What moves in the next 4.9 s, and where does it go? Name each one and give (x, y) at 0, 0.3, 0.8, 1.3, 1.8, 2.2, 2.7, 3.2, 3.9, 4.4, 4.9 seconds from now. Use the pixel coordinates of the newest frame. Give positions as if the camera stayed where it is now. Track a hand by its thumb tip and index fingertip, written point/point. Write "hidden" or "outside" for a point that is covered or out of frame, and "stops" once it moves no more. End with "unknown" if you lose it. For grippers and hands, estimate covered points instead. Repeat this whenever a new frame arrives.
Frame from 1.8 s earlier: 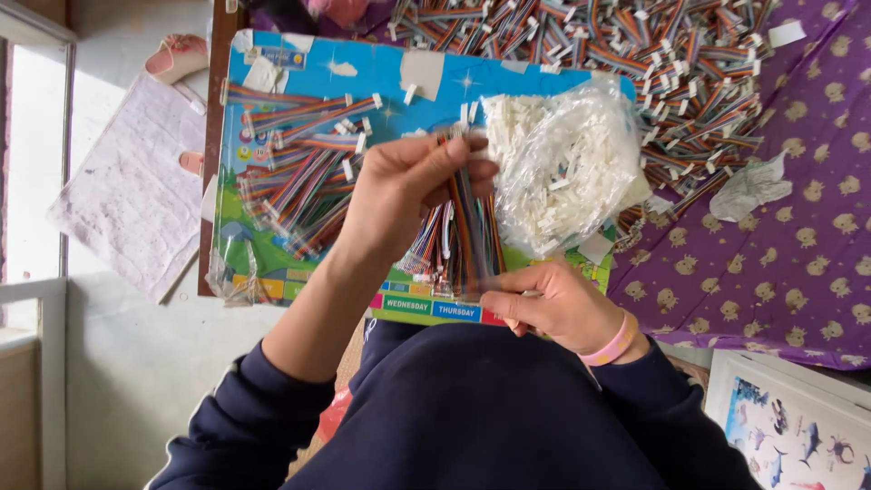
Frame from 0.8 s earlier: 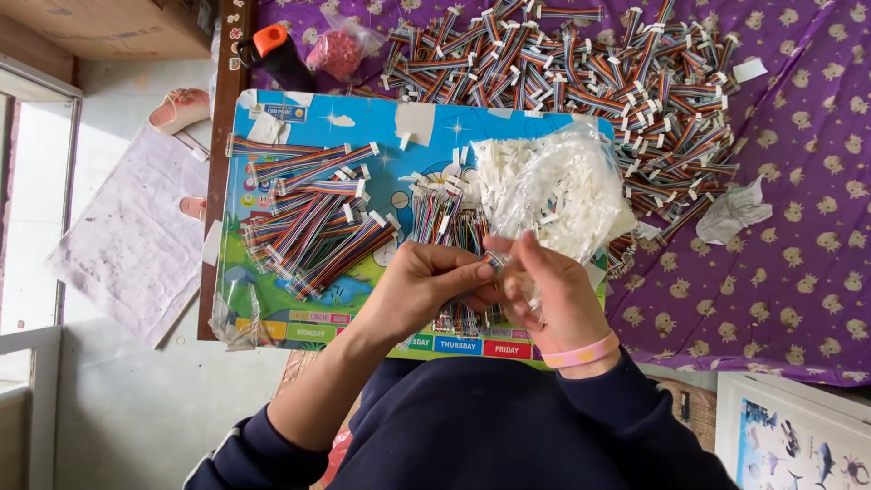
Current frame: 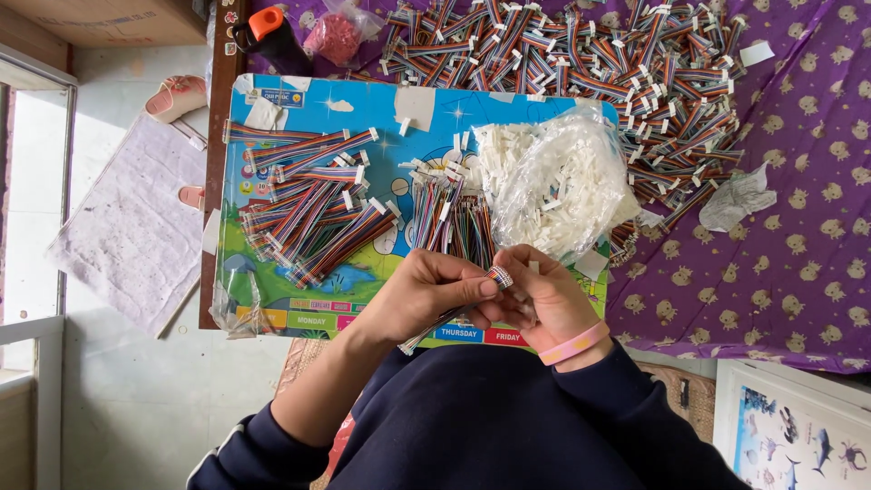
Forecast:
rainbow ribbon cable: (452, 312) (452, 309) (443, 308) (427, 309) (422, 312) stops
handful of white plastic connectors: (532, 293) (538, 297) (542, 304) (552, 303) (552, 302) (556, 308) (555, 315) stops
left hand: (499, 290)/(498, 304) (498, 292)/(495, 307) (497, 296)/(497, 307) (488, 306)/(488, 311) (487, 306)/(487, 313) (488, 306)/(489, 314) (488, 308)/(486, 317) (490, 314)/(489, 319) stops
right hand: (504, 260)/(504, 267) (499, 269)/(487, 266) (503, 289)/(487, 280) (518, 295)/(504, 274) (513, 294)/(502, 275) (512, 298)/(502, 281) (517, 298)/(504, 283) (517, 298)/(502, 284) (508, 305)/(501, 289) (509, 311)/(501, 296) (511, 313)/(506, 299)

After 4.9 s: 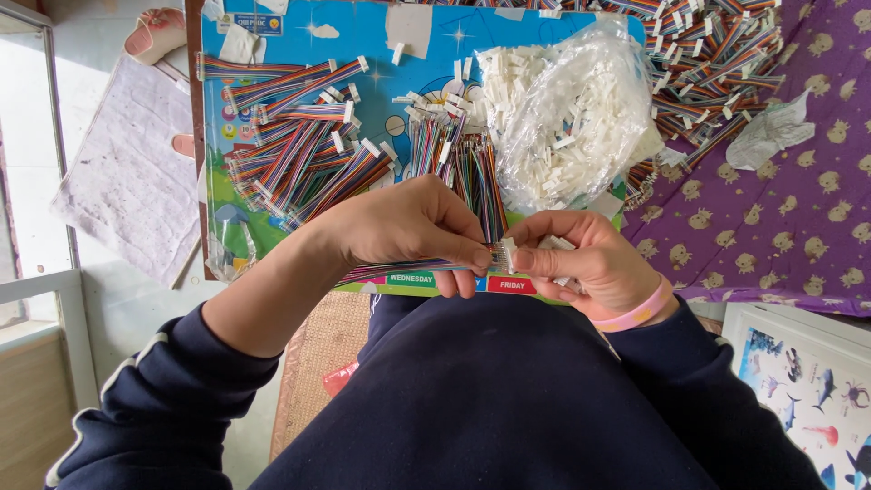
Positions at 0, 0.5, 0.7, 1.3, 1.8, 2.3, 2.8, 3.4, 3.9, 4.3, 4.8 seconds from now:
rainbow ribbon cable: (418, 265) (425, 268) (431, 264) (426, 275) (423, 279) (434, 250) (440, 254) (436, 253) (317, 175) (356, 212) (356, 212)
handful of white plastic connectors: (561, 267) (554, 268) (543, 265) (548, 264) (543, 252) (560, 260) (558, 256) (545, 239) hidden hidden hidden
white plastic connector: (509, 255) (503, 248) (497, 242) (499, 250) (495, 256) (507, 242) (508, 244) (499, 230) (363, 130) (403, 174) (403, 174)
left hand: (488, 270)/(490, 274) (487, 260)/(487, 270) (484, 257)/(483, 270) (488, 258)/(491, 281) (485, 264)/(486, 282) (484, 211)/(483, 233) (483, 226)/(484, 246) (485, 240)/(474, 259) (418, 185)/(411, 146) (459, 241)/(450, 253) (480, 242)/(480, 255)
right hand: (516, 262)/(510, 248) (509, 253)/(508, 243) (496, 247)/(499, 237) (499, 255)/(501, 246) (494, 263)/(498, 252) (511, 241)/(504, 231) (508, 246)/(509, 235) (499, 236)/(499, 225) (478, 254)/(486, 260) (465, 259)/(479, 260) (496, 249)/(491, 266)

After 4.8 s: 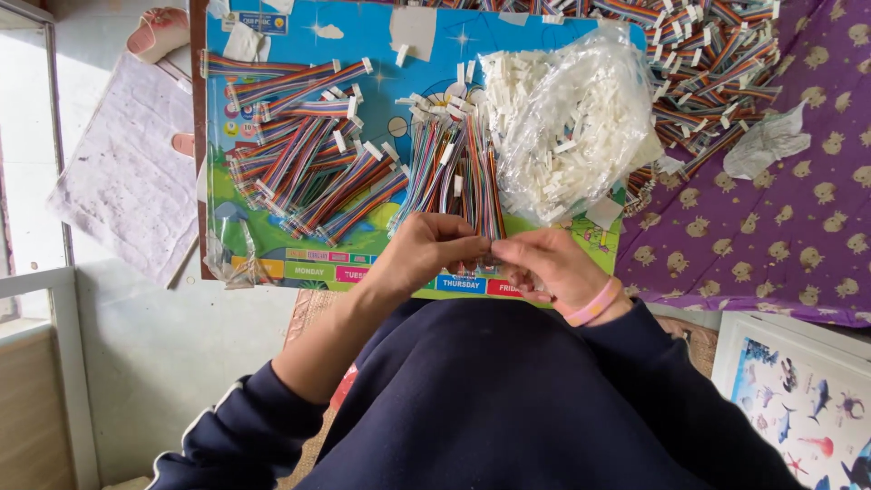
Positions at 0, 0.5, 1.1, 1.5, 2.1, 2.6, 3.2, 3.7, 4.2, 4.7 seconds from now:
rainbow ribbon cable: (483, 184) (497, 156) (469, 259) (466, 268) (452, 265) (450, 269) (438, 255) (438, 267) (421, 267) (423, 261)
handful of white plastic connectors: hidden hidden hidden hidden (544, 255) (545, 260) (542, 242) (558, 263) (565, 270) (566, 271)
white plastic connector: hidden hidden hidden hidden hidden hidden (511, 193) (508, 215) (505, 238) (506, 241)
left hand: (483, 243)/(483, 255) (497, 232)/(504, 257) (518, 199)/(509, 213) (520, 224)/(522, 244) (506, 221)/(505, 239) (505, 225)/(505, 245) (487, 239)/(492, 250) (496, 255)/(498, 262) (483, 261)/(485, 266) (484, 260)/(487, 266)
right hand: (498, 250)/(494, 267) (491, 258)/(508, 272) (527, 210)/(512, 234) (525, 200)/(512, 207) (521, 195)/(508, 214) (516, 206)/(501, 207) (526, 196)/(502, 193) (521, 226)/(502, 228) (522, 246)/(502, 233) (522, 245)/(503, 231)

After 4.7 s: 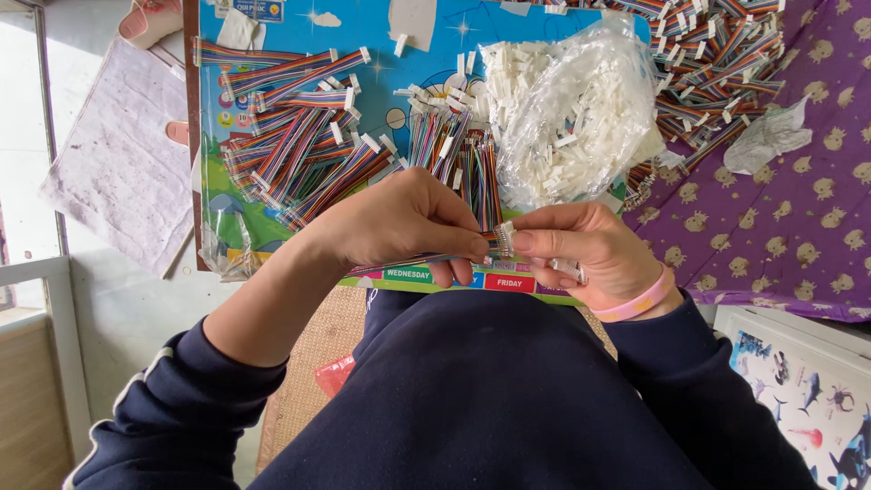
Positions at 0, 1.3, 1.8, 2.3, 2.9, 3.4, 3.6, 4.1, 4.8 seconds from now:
rainbow ribbon cable: (422, 259) (421, 268) (429, 250) (438, 231) (340, 148) stops
rainbow ribbon cable: hidden hidden hidden hidden hidden (500, 158) (488, 167) (481, 136) (462, 239)
handful of white plastic connectors: (566, 267) (547, 246) (546, 246) (550, 238) (543, 261) (538, 277) (541, 282) hidden hidden
white plastic connector: (506, 238) (496, 243) (500, 241) (505, 221) (374, 103) stops
left hand: (483, 256)/(486, 262) (482, 257)/(480, 270) (480, 251)/(476, 275) (497, 229)/(476, 254) (403, 157)/(386, 116) (497, 231)/(501, 241) (516, 228)/(534, 238) (504, 220)/(494, 240) (511, 172)/(509, 184)
right hand: (521, 241)/(503, 225) (496, 253)/(494, 240) (496, 252)/(498, 241) (505, 228)/(505, 220) (496, 237)/(505, 252) (502, 243)/(494, 249) (507, 240)/(515, 260) (512, 244)/(525, 268) (520, 215)/(534, 262)

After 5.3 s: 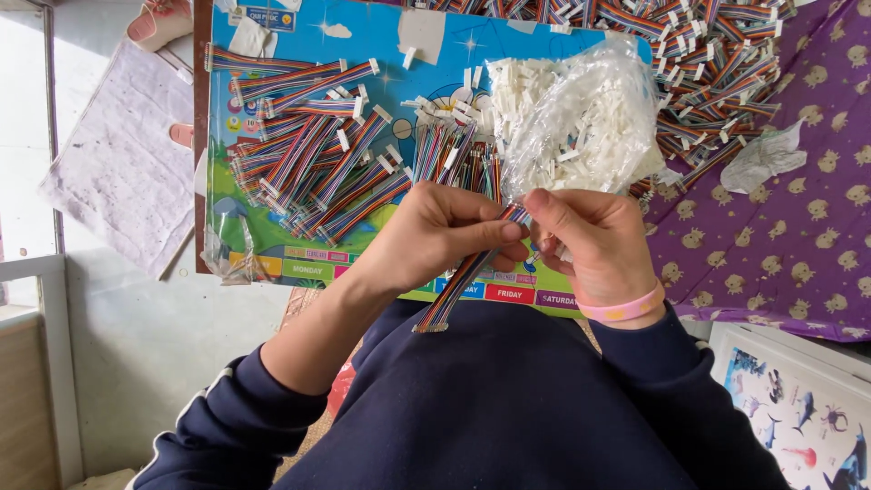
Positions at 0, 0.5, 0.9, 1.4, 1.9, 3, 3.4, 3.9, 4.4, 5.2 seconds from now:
rainbow ribbon cable: (468, 269) (462, 273) (465, 270) (438, 210) (442, 277) (450, 283) (432, 274) (430, 271) (425, 276) (437, 259)
handful of white plastic connectors: (561, 250) (553, 250) (555, 248) (542, 240) (545, 292) (546, 288) (562, 285) (564, 288) (564, 290) (544, 256)
white plastic connector: hidden hidden hidden hidden hidden (523, 263) (514, 259) (511, 256) (508, 259) (500, 250)
left hand: (519, 234)/(519, 251) (516, 230)/(515, 250) (522, 227)/(520, 247) (456, 166)/(468, 183) (489, 269)/(492, 278) (505, 280)/(509, 284) (488, 277)/(487, 281) (487, 275)/(486, 284) (486, 279)/(488, 283) (480, 264)/(478, 285)
right hand: (536, 197)/(526, 215) (531, 196)/(529, 232) (529, 189)/(537, 231) (534, 221)/(514, 199) (509, 267)/(482, 241) (509, 252)/(493, 244) (525, 263)/(509, 253) (519, 263)/(506, 248) (520, 262)/(504, 249) (496, 258)/(497, 248)

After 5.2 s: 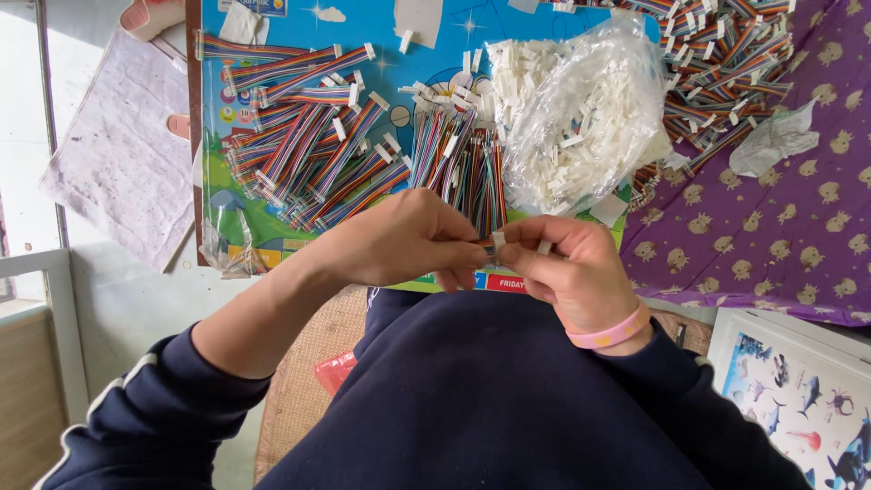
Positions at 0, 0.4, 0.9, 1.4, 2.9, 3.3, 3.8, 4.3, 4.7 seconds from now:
rainbow ribbon cable: (429, 259) (427, 254) (375, 203) (358, 152) stops
rainbow ribbon cable: hidden hidden hidden (498, 198) (472, 256) (468, 265) (465, 261) (458, 266) (459, 266)
handful of white plastic connectors: (544, 248) (538, 244) hidden hidden hidden (564, 251) (566, 247) (560, 255) (558, 259)
white plastic connector: (498, 244) (497, 236) (444, 171) (387, 102) stops
left hand: (478, 258)/(476, 278) (484, 245)/(475, 272) (432, 174)/(433, 189) (471, 224)/(475, 228) (528, 221)/(524, 246) (527, 235)/(522, 253) (519, 226)/(516, 244) (522, 234)/(519, 251) (521, 226)/(520, 250)
right hand: (495, 250)/(497, 239) (499, 244)/(499, 235) (496, 212)/(495, 212) (517, 232)/(513, 240) (538, 184)/(531, 214) (531, 188)/(520, 212) (538, 176)/(538, 239) (532, 183)/(541, 237) (530, 182)/(542, 251)

